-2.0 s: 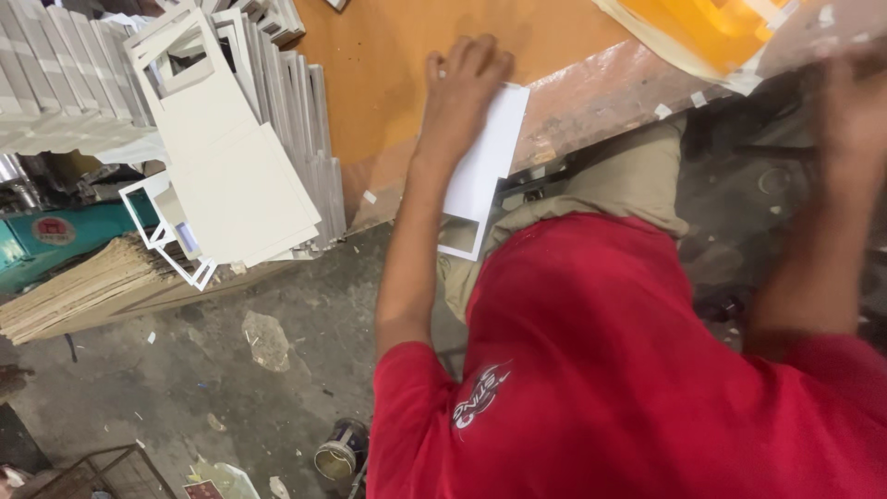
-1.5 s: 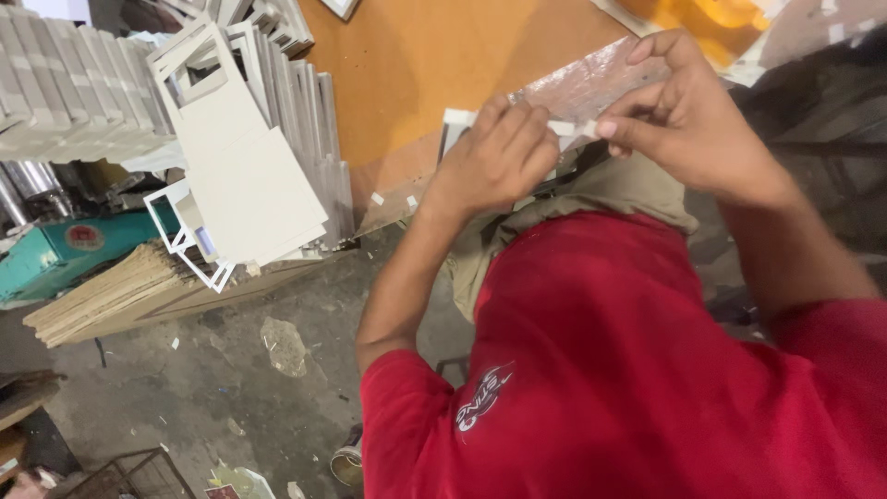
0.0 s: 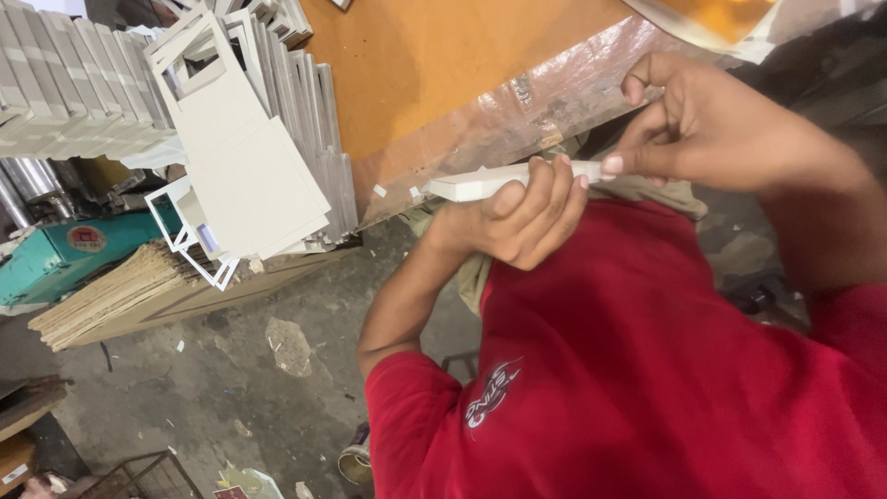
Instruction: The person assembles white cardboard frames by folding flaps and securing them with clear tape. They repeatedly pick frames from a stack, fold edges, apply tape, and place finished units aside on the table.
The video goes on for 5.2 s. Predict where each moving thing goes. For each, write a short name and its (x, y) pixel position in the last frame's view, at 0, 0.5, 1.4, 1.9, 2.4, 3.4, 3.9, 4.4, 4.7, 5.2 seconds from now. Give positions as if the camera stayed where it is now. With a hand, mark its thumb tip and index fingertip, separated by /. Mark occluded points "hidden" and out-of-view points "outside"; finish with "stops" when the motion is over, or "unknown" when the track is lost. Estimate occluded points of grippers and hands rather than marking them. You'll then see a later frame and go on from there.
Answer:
white cardboard frame with window: (513, 179) (509, 178) (477, 159) (478, 163) (478, 161) (479, 171) (482, 174) (515, 145) (527, 127) (540, 117)
left hand: (563, 187)/(570, 167) (561, 182)/(581, 162) (432, 113)/(432, 89) (431, 118)/(432, 98) (429, 117)/(426, 101) (427, 129)/(425, 111) (419, 123)/(415, 114) (430, 88)/(424, 77) (438, 80)/(432, 69) (443, 85)/(442, 72)
right hand: (614, 172)/(622, 114) (612, 170)/(623, 113) (612, 279)/(604, 272) (571, 250)/(561, 241) (665, 296)/(661, 296) (601, 273)/(593, 270) (531, 142)/(540, 114) (473, 89)/(471, 76) (473, 78)/(467, 66) (468, 81)/(466, 74)

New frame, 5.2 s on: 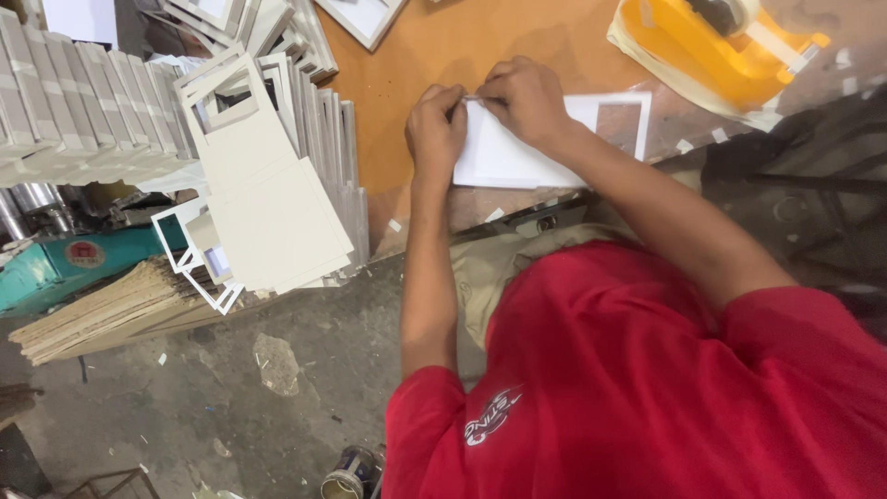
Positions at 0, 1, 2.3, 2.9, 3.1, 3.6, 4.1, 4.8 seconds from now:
white cardboard frame with window: (547, 143) (555, 126) (538, 110) (545, 116) (566, 118) (586, 113) (555, 87) (545, 158)
small piece of tape: hidden hidden (788, 50) (844, 89) (787, 108) (648, 118) (613, 115) (580, 109)
left hand: (459, 103)/(459, 90) (459, 115)/(456, 109) (449, 128)/(445, 122) (460, 129)/(454, 113) (515, 117)/(504, 88) (524, 106)/(526, 77) (506, 114)/(506, 92) (499, 135)/(497, 119)
right hand: (483, 102)/(482, 96) (826, 75)/(854, 46) (808, 61)/(799, 67) (851, 107)/(859, 104) (793, 116)/(861, 68) (657, 133)/(692, 76) (625, 117)/(732, 38) (588, 127)/(646, 49)

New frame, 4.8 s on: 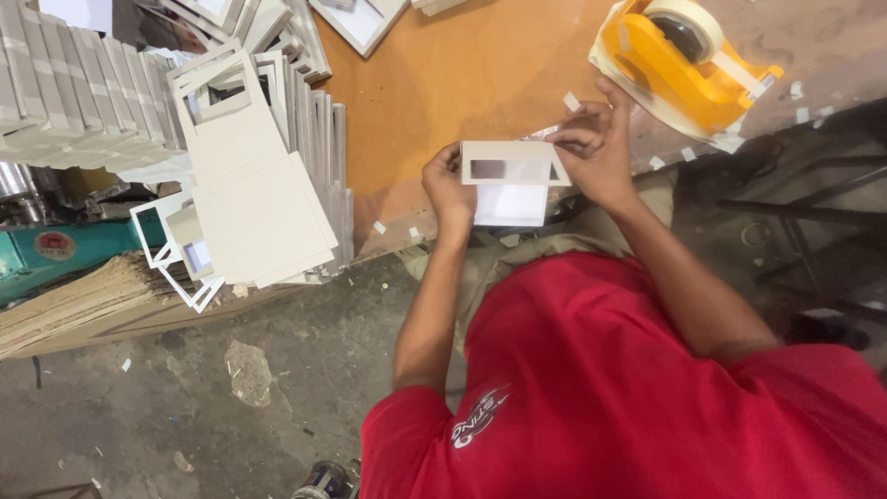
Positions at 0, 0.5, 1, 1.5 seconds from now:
white cardboard frame with window: (511, 177) (495, 192) (478, 192) (475, 193)
small piece of tape: (543, 133) (549, 155) (527, 173) (523, 176)
left hand: (470, 154)/(468, 140) (488, 179)/(485, 170) (506, 193)/(500, 193) (511, 189)/(502, 194)
right hand: (551, 150)/(601, 83) (573, 159)/(573, 89) (544, 174)/(539, 113) (539, 178)/(534, 123)

